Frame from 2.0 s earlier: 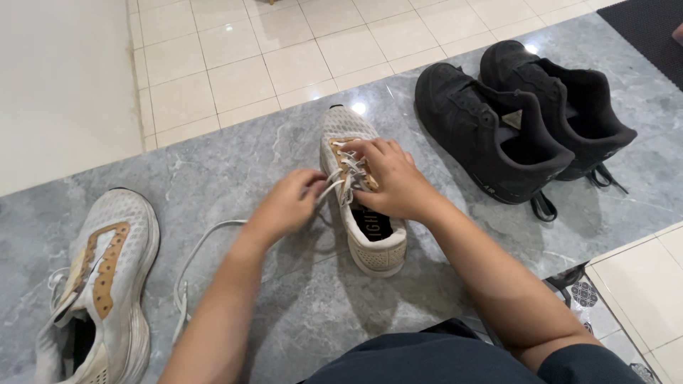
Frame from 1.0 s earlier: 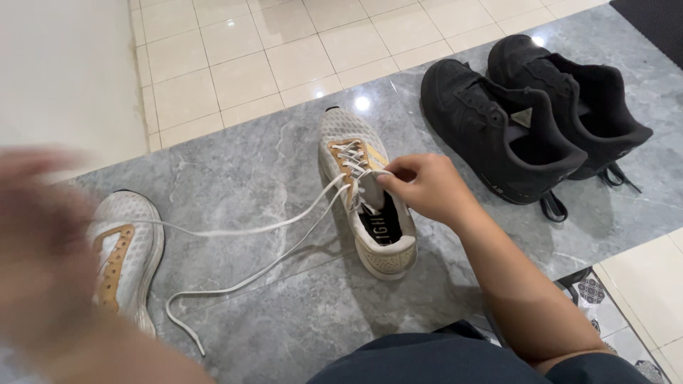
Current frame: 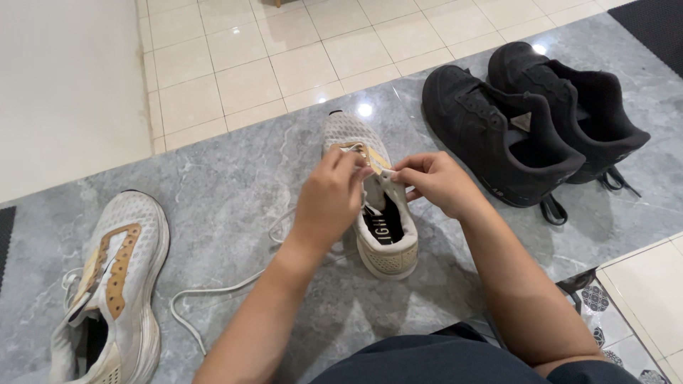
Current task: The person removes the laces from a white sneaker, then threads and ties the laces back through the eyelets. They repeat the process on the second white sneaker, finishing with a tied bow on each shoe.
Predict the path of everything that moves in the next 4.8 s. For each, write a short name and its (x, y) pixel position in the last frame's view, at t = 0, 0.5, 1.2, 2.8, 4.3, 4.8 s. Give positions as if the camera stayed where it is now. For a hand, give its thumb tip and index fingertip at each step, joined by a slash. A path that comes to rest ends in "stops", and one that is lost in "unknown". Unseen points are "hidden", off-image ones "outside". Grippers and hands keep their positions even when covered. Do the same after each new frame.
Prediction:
white shoelace: (363, 165) (366, 162) (368, 163) (368, 175) (360, 174) (359, 180)
left hand: (369, 170)/(362, 165) (380, 168)/(379, 151) (385, 174)/(382, 164) (376, 201)/(367, 145) (338, 179)/(349, 185) (286, 185)/(277, 201)
right hand: (397, 174)/(390, 175) (401, 173)/(389, 173) (398, 175)/(389, 175) (582, 109)/(590, 97) (392, 180)/(390, 194) (424, 138)/(420, 140)

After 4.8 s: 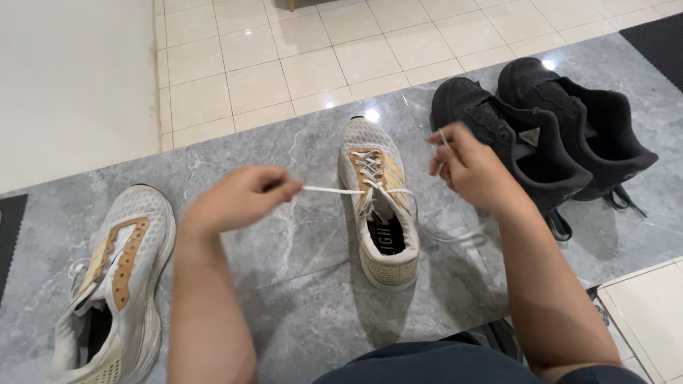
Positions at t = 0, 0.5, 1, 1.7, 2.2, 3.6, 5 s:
white shoelace: (371, 186) (367, 187) (372, 186) (361, 183) (362, 189) (357, 190) (366, 188)
left hand: (300, 187)/(290, 203) (57, 105)/(106, 122) (174, 88)/(169, 63) (356, 201)/(353, 197) (352, 202)/(360, 199) (274, 167)/(279, 163) (242, 175)/(258, 176)
right hand: (438, 148)/(433, 149) (427, 99)/(423, 102) outside/(592, 28) (373, 186)/(372, 186) (370, 199)/(369, 191) (388, 207)/(392, 192) (393, 205)/(397, 194)

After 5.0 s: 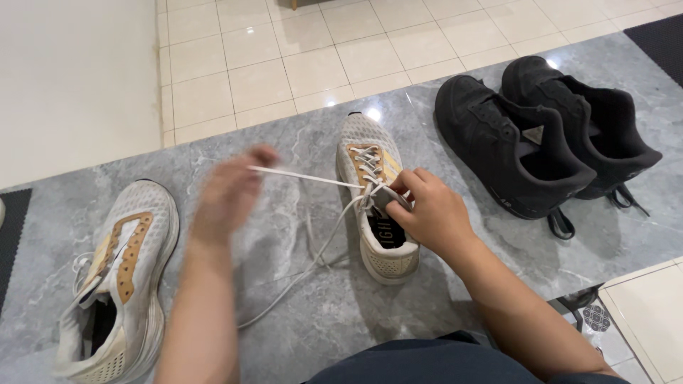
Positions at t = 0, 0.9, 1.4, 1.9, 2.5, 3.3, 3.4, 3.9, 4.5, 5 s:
white shoelace: (365, 187) (364, 190) (368, 187) (368, 188) (368, 185) (374, 178) (374, 178) (374, 178) (387, 182) (383, 185)
left hand: (243, 173)/(259, 175) (299, 190)/(305, 158) (359, 202)/(355, 204) (364, 214)/(366, 198) (370, 207)/(361, 201) (386, 202)/(380, 200) (389, 200)/(381, 202) (388, 201)/(387, 202) (406, 209)/(383, 164) (392, 220)/(379, 156)
right hand: (392, 204)/(397, 193) (400, 195)/(398, 191) (400, 194)/(396, 194) (399, 195)/(396, 196) (397, 196)/(393, 196) (403, 199)/(397, 197) (404, 198)/(397, 196) (404, 199)/(399, 196) (407, 182)/(404, 182) unknown

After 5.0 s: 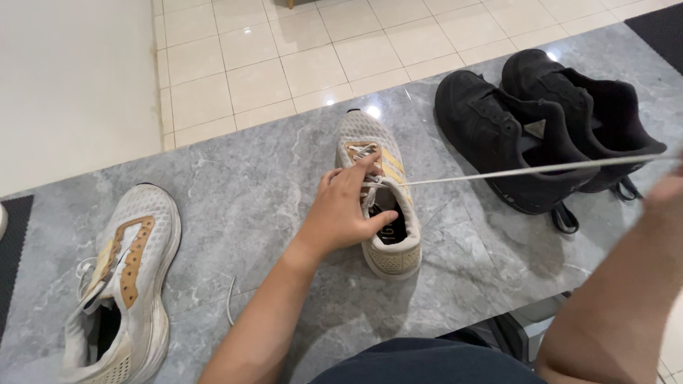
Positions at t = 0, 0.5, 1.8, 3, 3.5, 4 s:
white shoelace: (382, 183) (377, 187) (365, 187) (364, 175) stops
left hand: (393, 218)/(377, 153) (391, 205)/(362, 158) (187, 146)/(210, 166) (354, 143)/(345, 94) (362, 155)/(366, 106) (357, 140)/(343, 123)

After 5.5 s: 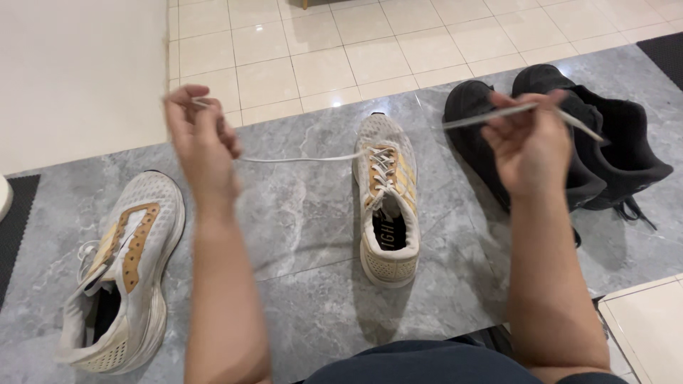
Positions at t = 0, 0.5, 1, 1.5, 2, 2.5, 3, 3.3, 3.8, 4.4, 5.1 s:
white sneaker with tan trim: (386, 199) (386, 199) (386, 199) (386, 199) (386, 199) (386, 199) (386, 199) (386, 199) (386, 199) (386, 199) (396, 188)
white shoelace: (382, 171) (384, 187) (388, 191) (385, 184) (388, 171) (390, 164) (383, 168) (384, 167) (384, 172) (386, 184) (455, 175)
left hand: (214, 103)/(205, 89) (245, 202)/(235, 208) (257, 210)/(247, 189) (355, 171)/(355, 185) (385, 154)/(394, 135) (395, 158)/(387, 158) (385, 148)/(382, 149) (384, 149)/(384, 162) (338, 152)/(342, 160) (326, 159)/(328, 172) (397, 209)/(382, 177)
right hand: (562, 98)/(523, 106) (505, 147)/(527, 135) (489, 160)/(502, 137) (418, 180)/(415, 187) (421, 140)/(408, 130) (404, 153)/(398, 149) (385, 177)/(386, 165) (389, 169)/(394, 160) (435, 152)/(434, 155) (450, 163)/(460, 163) (427, 206)/(421, 174)

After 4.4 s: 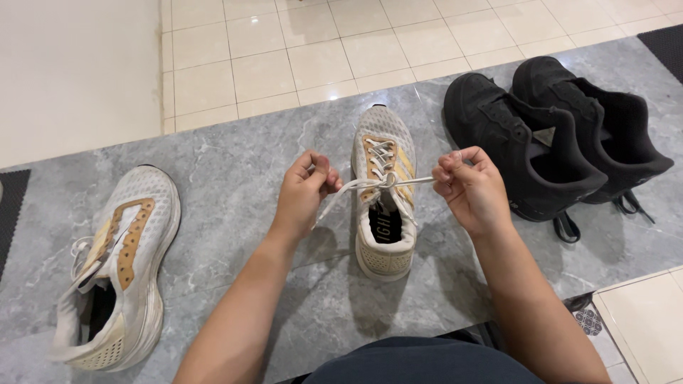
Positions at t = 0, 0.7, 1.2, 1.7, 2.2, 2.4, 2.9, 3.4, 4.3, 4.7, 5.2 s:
white sneaker with tan trim: (383, 193) (395, 185) (436, 178) (450, 182) stops
white sneaker with tan trim: (118, 268) (118, 268) (118, 268) (118, 268) (122, 277) (150, 266) (313, 198) (324, 210) (295, 214) (279, 217) (273, 229)
white shoelace: (385, 181) (451, 175) stops
white shoelace: (80, 250) (80, 250) (80, 250) (80, 250) (82, 252) (116, 244) (277, 185) (289, 193) (258, 208) (241, 210) (256, 207)
left hand: (324, 156)/(327, 169) (397, 206)/(381, 175) (445, 203)/(418, 169) (269, 221)/(226, 182) (86, 257)/(81, 246) (124, 246)/(130, 236) (286, 183)/(272, 176) (299, 193)/(283, 184) (267, 200)/(257, 197) (230, 195)/(233, 189) (244, 178)/(242, 162)
right hand: (449, 159)/(458, 160) (426, 203)/(420, 171) (469, 193)/(461, 177) (480, 191)/(491, 158) (125, 318)/(153, 242) (141, 298)/(148, 224) (334, 209)/(322, 164) (345, 220)/(333, 174) (315, 230)/(303, 178) (290, 236)/(296, 171) (261, 191)/(260, 178)

